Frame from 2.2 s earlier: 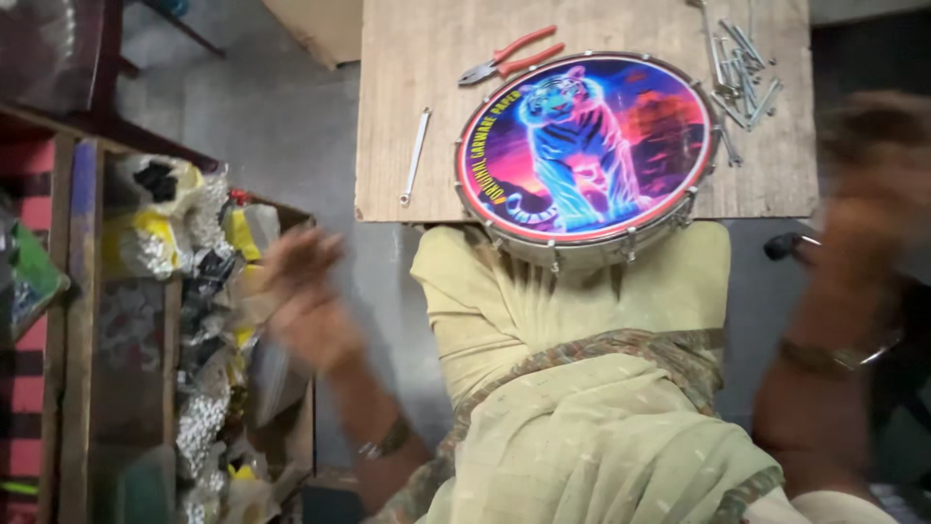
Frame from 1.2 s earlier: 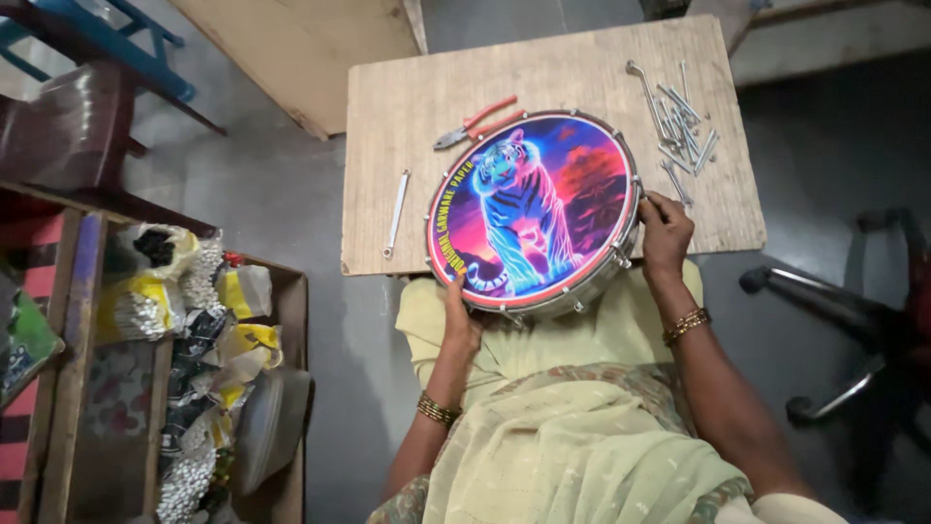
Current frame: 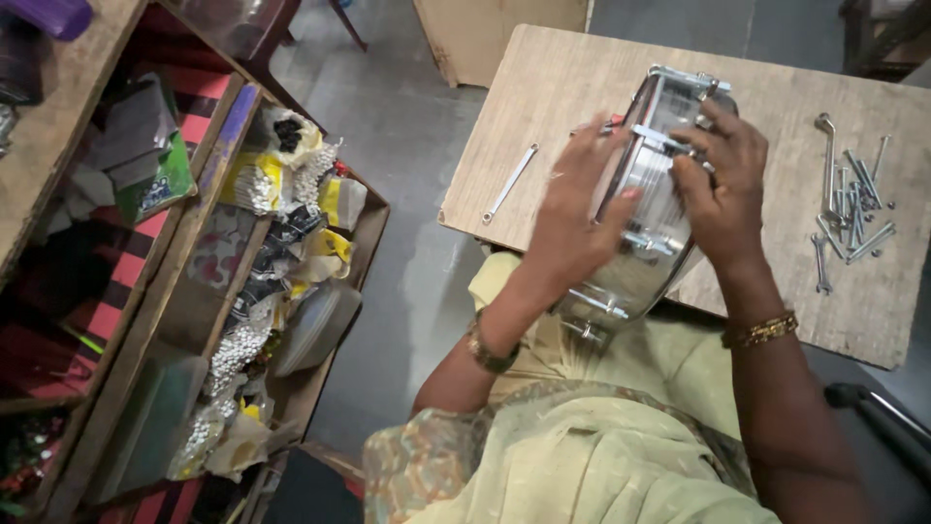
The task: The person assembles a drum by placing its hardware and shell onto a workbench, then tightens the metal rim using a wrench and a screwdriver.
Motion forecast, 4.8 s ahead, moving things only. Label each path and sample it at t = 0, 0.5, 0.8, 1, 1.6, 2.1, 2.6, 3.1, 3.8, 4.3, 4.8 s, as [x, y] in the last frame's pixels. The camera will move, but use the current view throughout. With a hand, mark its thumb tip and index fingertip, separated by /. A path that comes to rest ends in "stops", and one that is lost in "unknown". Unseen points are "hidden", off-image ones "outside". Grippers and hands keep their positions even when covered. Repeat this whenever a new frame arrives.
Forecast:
metal drum with tiger-print head: [643, 204] [663, 210] [655, 213] [659, 205] [612, 193] [633, 212] [629, 193] [626, 200] [648, 224] [646, 224] [630, 218]
small open-ended wrench: [820, 263] [820, 263] [820, 263] [820, 263] [820, 263] [820, 263] [773, 289] [780, 312] [845, 276] [847, 270] [722, 260]
left hand: [630, 194]/[619, 133] [664, 198]/[675, 131] [651, 153]/[673, 119] [653, 140]/[674, 112] [585, 151]/[611, 117] [640, 165]/[664, 132] [652, 146]/[668, 124] [637, 153]/[665, 116] [649, 171]/[683, 142] [649, 168]/[679, 137] [613, 178]/[645, 132]
right hand: [677, 165]/[678, 134] [719, 180]/[736, 122] [727, 290]/[728, 266] [740, 331]/[749, 315] [807, 249]/[806, 239] unknown

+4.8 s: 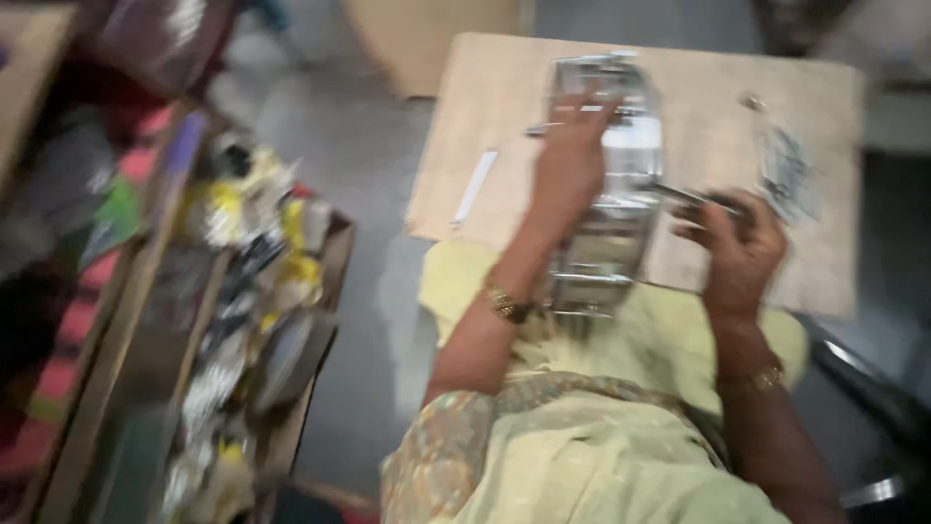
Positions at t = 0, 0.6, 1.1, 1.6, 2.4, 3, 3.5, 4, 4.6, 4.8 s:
metal drum with tiger-print head: [607, 182] [639, 174] [642, 176] [627, 186] stops
small open-ended wrench: [694, 198] [721, 238] [744, 239] [729, 239] [736, 205] [691, 196] [665, 267] [690, 206] [683, 218] [690, 213]
left hand: [590, 140]/[621, 93] [656, 129]/[689, 93] [637, 141]/[679, 97] [626, 139]/[655, 99] [620, 159]/[664, 118] [617, 166]/[623, 95] [622, 162]/[609, 105] [614, 165]/[605, 109] [614, 173]/[603, 115] [611, 169]/[598, 117]
right hand: [711, 206]/[715, 193] [704, 250]/[716, 244] [762, 239]/[763, 235] [743, 240]/[772, 236] [739, 199]/[765, 178] [688, 176]/[697, 145] [670, 301]/[676, 299] [696, 190]/[706, 156] [682, 221]/[695, 181] [694, 208]/[707, 168]

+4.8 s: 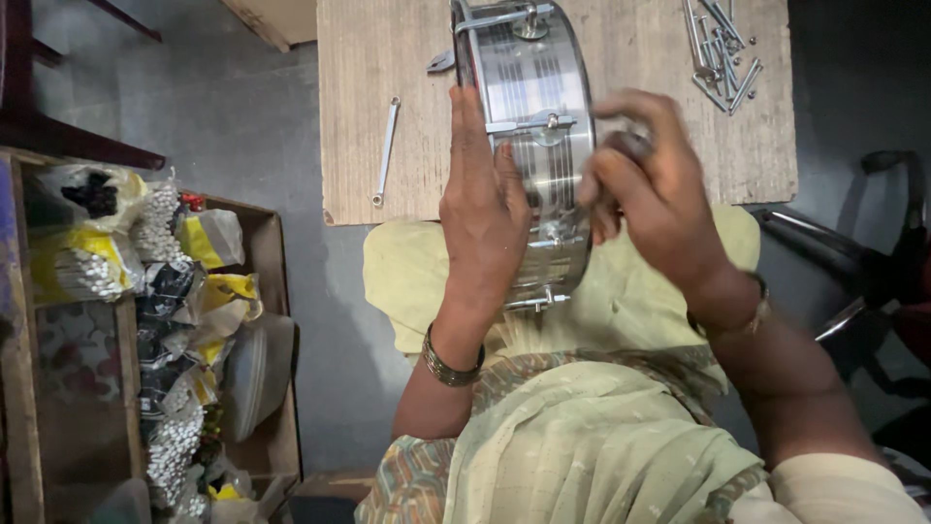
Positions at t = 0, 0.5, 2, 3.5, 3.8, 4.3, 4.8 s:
metal drum with tiger-print head: [528, 153] [534, 156] [518, 150] [511, 145] [529, 158] [472, 145] [481, 155]
small open-ended wrench: [602, 178] [603, 200] [626, 205] [647, 216] [619, 249] [588, 160] [616, 185]
left hand: [502, 145]/[463, 92] [510, 149]/[475, 92] [526, 147]/[483, 98] [497, 135]/[445, 85] [510, 138]/[461, 85] [495, 136]/[445, 84] [507, 118]/[459, 68]
right hand: [605, 162]/[604, 114] [602, 190]/[607, 143] [644, 190]/[630, 227] [663, 211]/[653, 217] [634, 264]/[664, 244] [601, 139]/[598, 183] [639, 218]/[630, 231]

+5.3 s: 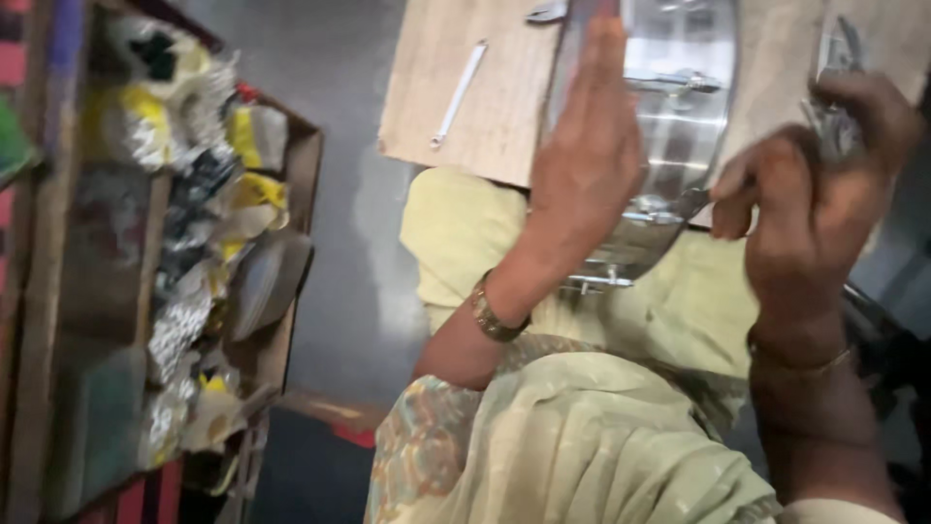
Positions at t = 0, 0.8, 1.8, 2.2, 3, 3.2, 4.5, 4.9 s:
metal drum with tiger-print head: [643, 131] [632, 153] [609, 133] [606, 131] [614, 131] [606, 122] [628, 148] [599, 125]
small open-ended wrench: [764, 160] [737, 182] [713, 240] [695, 197] [710, 222] [702, 170] [701, 248] [707, 195]
left hand: [627, 110]/[606, 37] [610, 119]/[595, 48] [616, 111]/[594, 45] [614, 125]/[598, 46] [622, 119]/[603, 40] [626, 108]/[607, 32] [605, 129]/[590, 54] [596, 109]/[565, 44]
right hand: [784, 143]/[822, 95] [733, 169]/[762, 116] [746, 232]/[705, 255] [711, 155]/[690, 201] [728, 191]/[696, 229] [732, 138]/[701, 186] [698, 232]/[731, 220] [709, 174]/[677, 217]

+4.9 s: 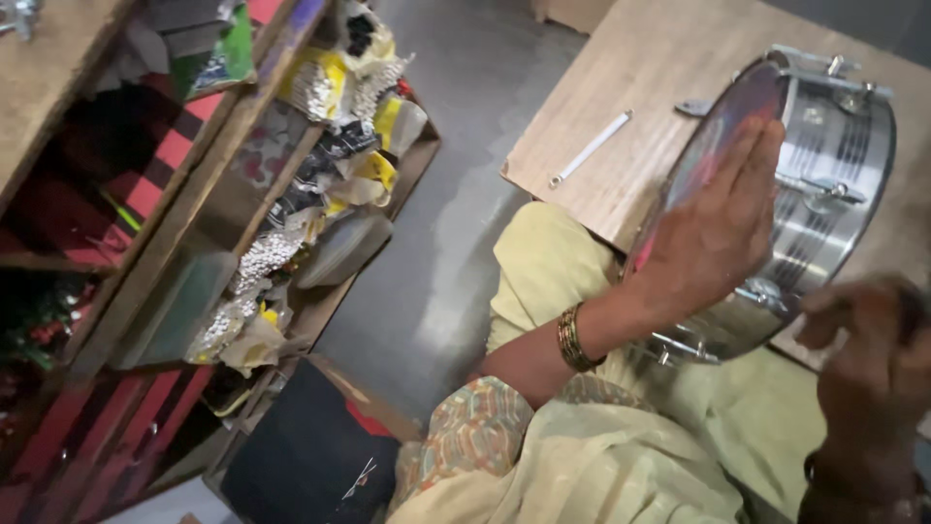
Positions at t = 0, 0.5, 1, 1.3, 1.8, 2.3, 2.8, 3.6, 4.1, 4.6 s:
metal drum with tiger-print head: [768, 207] [752, 219] [809, 223] [723, 185] [747, 227] [736, 246] [744, 242] [749, 238] [743, 239] [740, 228]
small open-ended wrench: [855, 306] [816, 323] [930, 306] outside [848, 232] [844, 222] [852, 216] [865, 201] [863, 191] [857, 181]
left hand: [768, 193]/[764, 128] [766, 217]/[766, 149] [792, 218]/[800, 140] [708, 175]/[687, 105] [744, 233]/[738, 163] [735, 254]/[733, 183] [739, 247]/[742, 171] [747, 238]/[746, 167] [744, 232]/[741, 160] [739, 220]/[734, 147]
right hand: [865, 286]/[813, 317] [855, 295]/[801, 329] outside outside [898, 212]/[858, 228] [868, 165]/[840, 209] [877, 158]/[844, 205] [889, 147]/[853, 201] [887, 150]/[857, 189] [879, 136]/[841, 163]

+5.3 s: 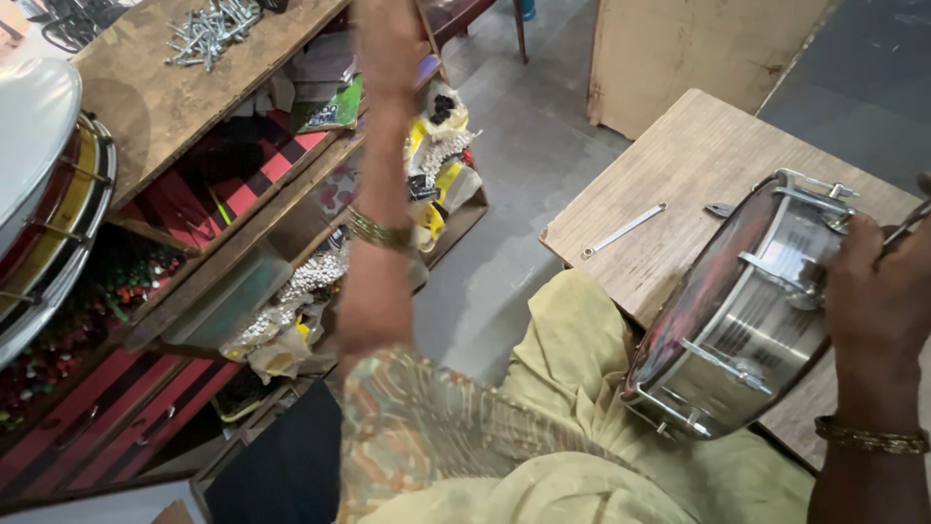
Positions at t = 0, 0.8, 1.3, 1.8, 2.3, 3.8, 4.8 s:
right hand: [864, 223]/[893, 210] [855, 214]/[839, 250] [862, 216]/[838, 249] [864, 216]/[837, 254] [859, 212]/[831, 242] unknown

